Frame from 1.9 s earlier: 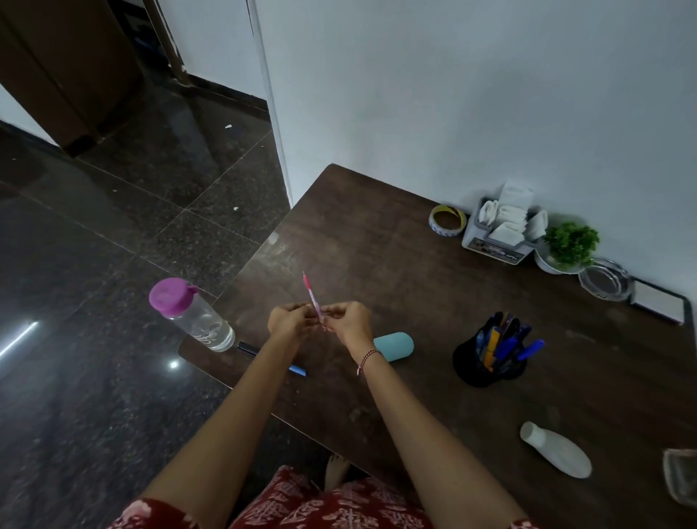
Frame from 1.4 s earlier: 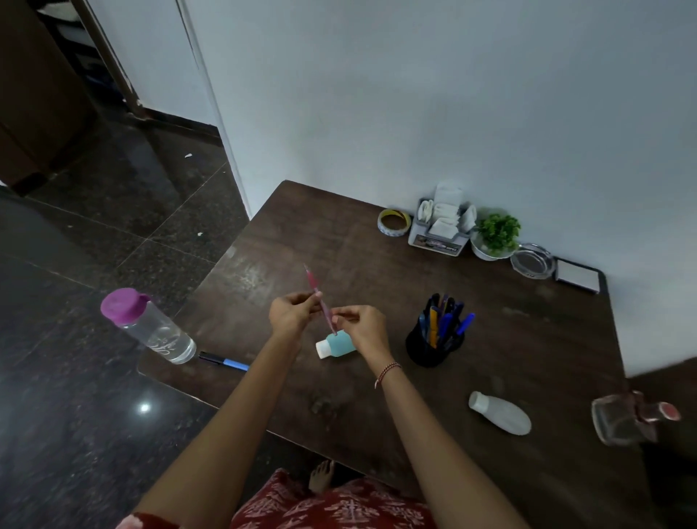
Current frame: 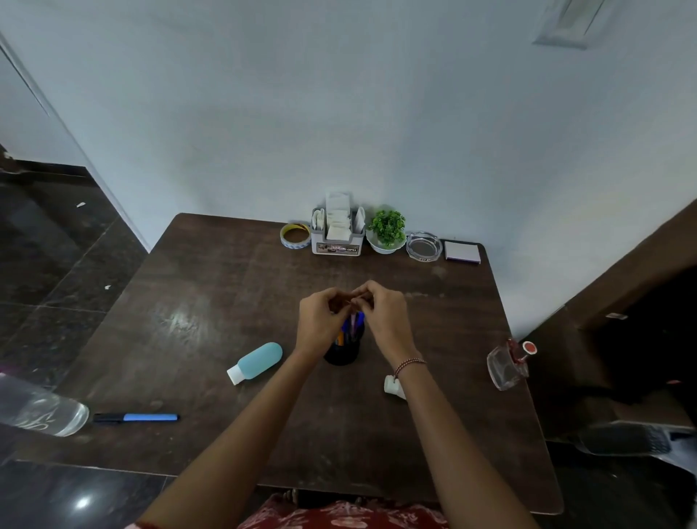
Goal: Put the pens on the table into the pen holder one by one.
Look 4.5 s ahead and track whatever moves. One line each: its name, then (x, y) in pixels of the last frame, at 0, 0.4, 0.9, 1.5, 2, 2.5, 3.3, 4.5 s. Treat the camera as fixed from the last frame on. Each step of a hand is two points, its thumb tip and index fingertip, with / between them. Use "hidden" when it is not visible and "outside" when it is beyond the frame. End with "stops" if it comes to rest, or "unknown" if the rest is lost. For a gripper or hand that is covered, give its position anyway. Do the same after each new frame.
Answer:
pink pen: (353, 313) (350, 321) (345, 323) (338, 314) (338, 314) hidden hidden hidden
blue pen with black cap: (136, 418) (136, 418) (136, 418) (136, 418) (136, 418) (136, 418) (140, 421) (269, 315)
left hand: (348, 306)/(350, 296) (344, 314)/(347, 305) (342, 317)/(341, 311) (329, 318)/(334, 310) (254, 329)/(260, 321) (139, 405)/(148, 388) (141, 413)/(147, 409) (260, 293)/(247, 276)
right hand: (358, 298)/(353, 295) (353, 309)/(351, 307) (348, 315)/(349, 309) (347, 308)/(345, 303) (268, 308)/(263, 304) (163, 389)/(162, 388) (166, 418)/(165, 408) (287, 332)/(291, 321)

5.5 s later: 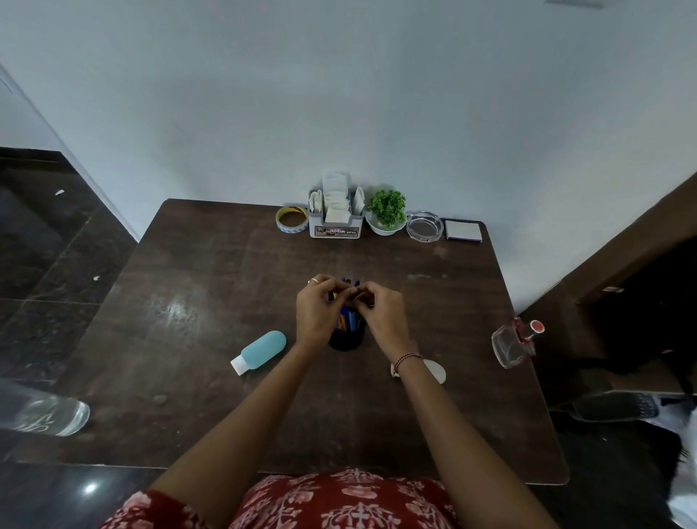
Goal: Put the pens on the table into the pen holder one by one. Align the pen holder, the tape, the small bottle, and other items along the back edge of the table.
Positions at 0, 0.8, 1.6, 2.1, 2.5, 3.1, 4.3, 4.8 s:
black mesh pen holder: (347, 329) (347, 329) (345, 327) (330, 302) (276, 243) (251, 202) (258, 206) (258, 206)
left hand: (351, 290)/(351, 288) (337, 290)/(327, 284) (326, 317)/(328, 293) (308, 294)/(306, 289) (253, 236)/(251, 230) (233, 197)/(231, 195) (253, 214)/(244, 210) (333, 280)/(323, 274)
right hand: (351, 300)/(353, 292) (363, 302)/(365, 295) (361, 319)/(362, 299) (351, 293)/(355, 286) (298, 236)/(292, 232) (270, 195)/(264, 192) (290, 217)/(287, 208) (361, 287)/(353, 272)

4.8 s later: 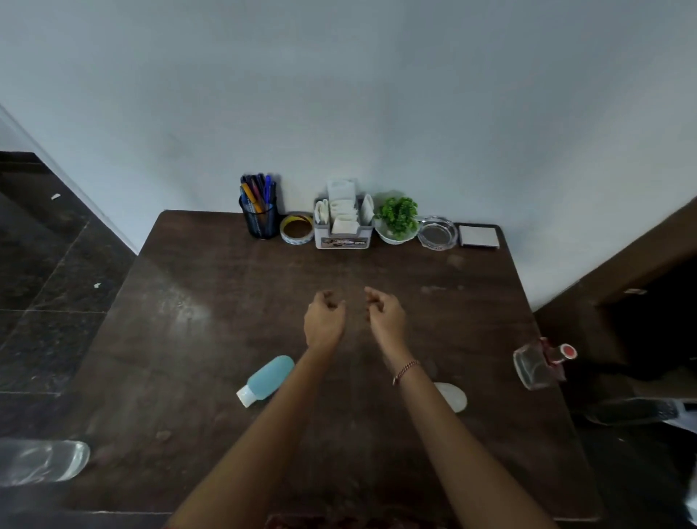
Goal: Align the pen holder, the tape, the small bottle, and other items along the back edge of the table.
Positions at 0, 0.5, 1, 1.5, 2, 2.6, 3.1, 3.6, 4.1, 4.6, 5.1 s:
small white squeeze bottle: (449, 397) (449, 397) (443, 397) (422, 385) (346, 329) (248, 257) (223, 210) (231, 213) stops
left hand: (342, 301)/(330, 294) (421, 375)/(410, 377) (425, 374)/(411, 384) (399, 366)/(392, 378) (322, 330)/(321, 330) (245, 246)/(240, 236) (214, 204)/(212, 200) (219, 207)/(219, 205) (208, 208)/(205, 192) (208, 245)/(197, 225) (244, 335)/(243, 327)
right hand: (372, 308)/(363, 291) (463, 379)/(459, 365) (476, 397)/(471, 385) (445, 384)/(448, 375) (362, 325)/(367, 315) (241, 239)/(242, 229) (213, 194)/(211, 188) (215, 193)/(214, 188) (213, 186)/(209, 176) (227, 227)/(227, 215) (272, 315)/(273, 309)

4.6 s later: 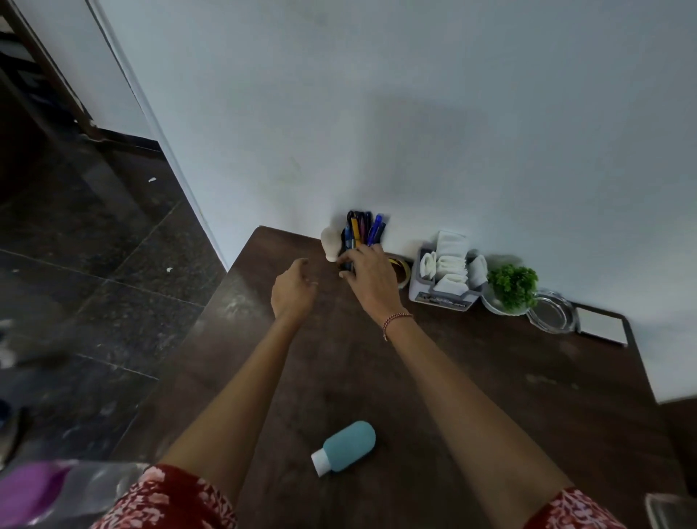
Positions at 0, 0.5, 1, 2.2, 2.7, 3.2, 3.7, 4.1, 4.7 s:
small teal squeeze bottle: (345, 447) (345, 447) (349, 441) (334, 425) (326, 348) (309, 264) (303, 230) (309, 237) (310, 233)
left hand: (313, 281)/(304, 258) (333, 392)/(331, 379) (325, 448)/(326, 431) (325, 440)/(315, 434) (327, 358)/(311, 347) (310, 274)/(298, 259) (298, 238)/(293, 223) (297, 242)/(299, 229) (294, 235)/(292, 220)
right hand: (340, 271)/(341, 257) (369, 379)/(370, 370) (357, 476)/(367, 459) (348, 438)/(349, 428) (334, 369)/(341, 354) (315, 241)/(317, 236) (301, 211)/(309, 207) (303, 216)/(312, 215) (307, 210)/(314, 201)

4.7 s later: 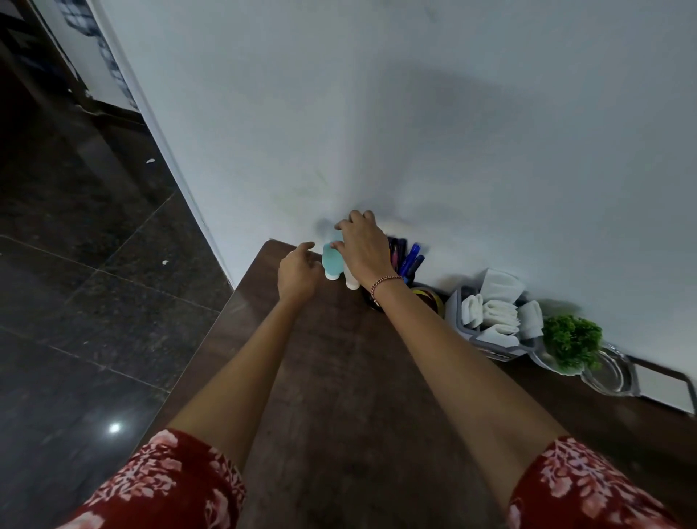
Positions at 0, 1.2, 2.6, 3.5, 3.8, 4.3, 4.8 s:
glass perfume bottle with red cap: outside outside outside outside outside (451, 456) (330, 322)
left hand: (313, 263)/(311, 243) (483, 443)/(469, 400) outside outside outside (456, 469)/(458, 438) (336, 341)/(318, 297)
right hand: (332, 237)/(340, 224) (526, 464)/(516, 442) outside outside outside (479, 480)/(466, 451) (338, 312)/(330, 298)

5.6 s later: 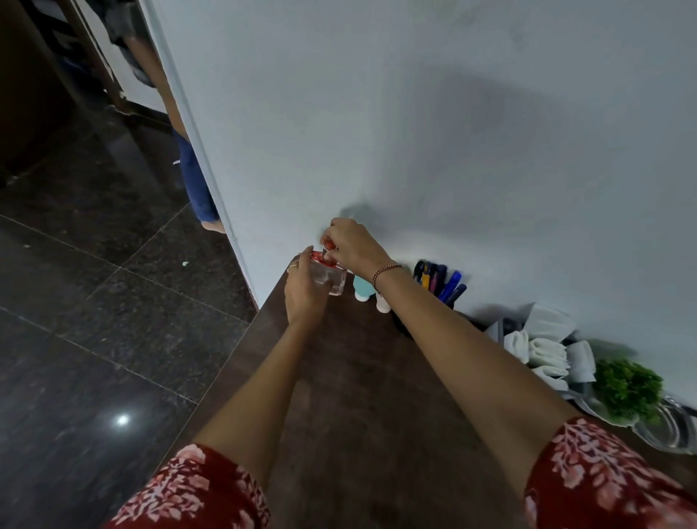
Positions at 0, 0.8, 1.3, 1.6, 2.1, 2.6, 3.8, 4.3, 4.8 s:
clear water bottle with purple lid: outside outside outside outside outside outside (259, 351) (284, 248) (301, 236)
left hand: (329, 277)/(307, 247) (322, 280)/(303, 246) (299, 310)/(256, 273) (230, 435)/(145, 379) outside outside (235, 329)/(232, 333) (272, 213)/(264, 217) (291, 195)/(285, 202)
right hand: (331, 254)/(331, 250) (334, 241)/(332, 216) (327, 309)/(328, 288) (261, 444)/(258, 408) outside outside (222, 379)/(242, 315) (275, 250)/(281, 206) (294, 228)/(298, 191)

